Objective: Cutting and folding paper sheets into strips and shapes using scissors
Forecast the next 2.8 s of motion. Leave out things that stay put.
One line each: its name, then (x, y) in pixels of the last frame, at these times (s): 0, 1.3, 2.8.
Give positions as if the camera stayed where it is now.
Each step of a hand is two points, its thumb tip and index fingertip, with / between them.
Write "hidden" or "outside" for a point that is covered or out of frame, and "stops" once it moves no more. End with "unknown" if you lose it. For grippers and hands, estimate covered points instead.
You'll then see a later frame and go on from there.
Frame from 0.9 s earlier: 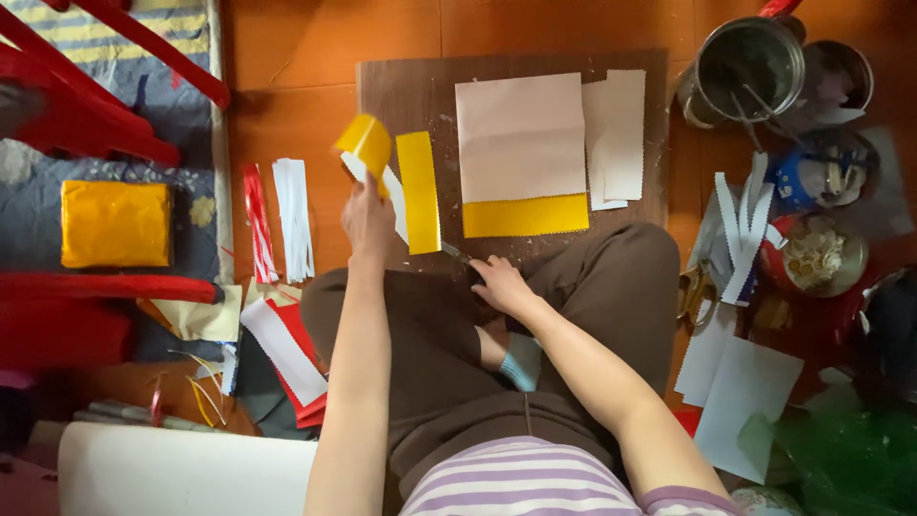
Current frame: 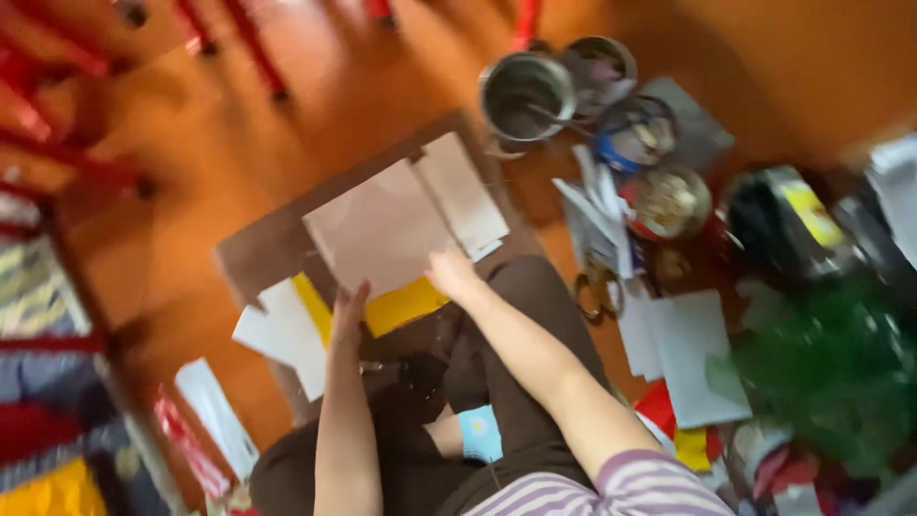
large white paper sheet with yellow edge: (384, 247) outside hidden
paper strip with white and yellow sides: (295, 335) (295, 335) (266, 343)
yellow paper strip: (315, 310) (315, 310) (309, 331)
left hand: (370, 276)/(344, 277) (250, 358)/(255, 347) (297, 354)/(261, 367)
right hand: (424, 273)/(434, 265) outside (329, 360)/(334, 333)

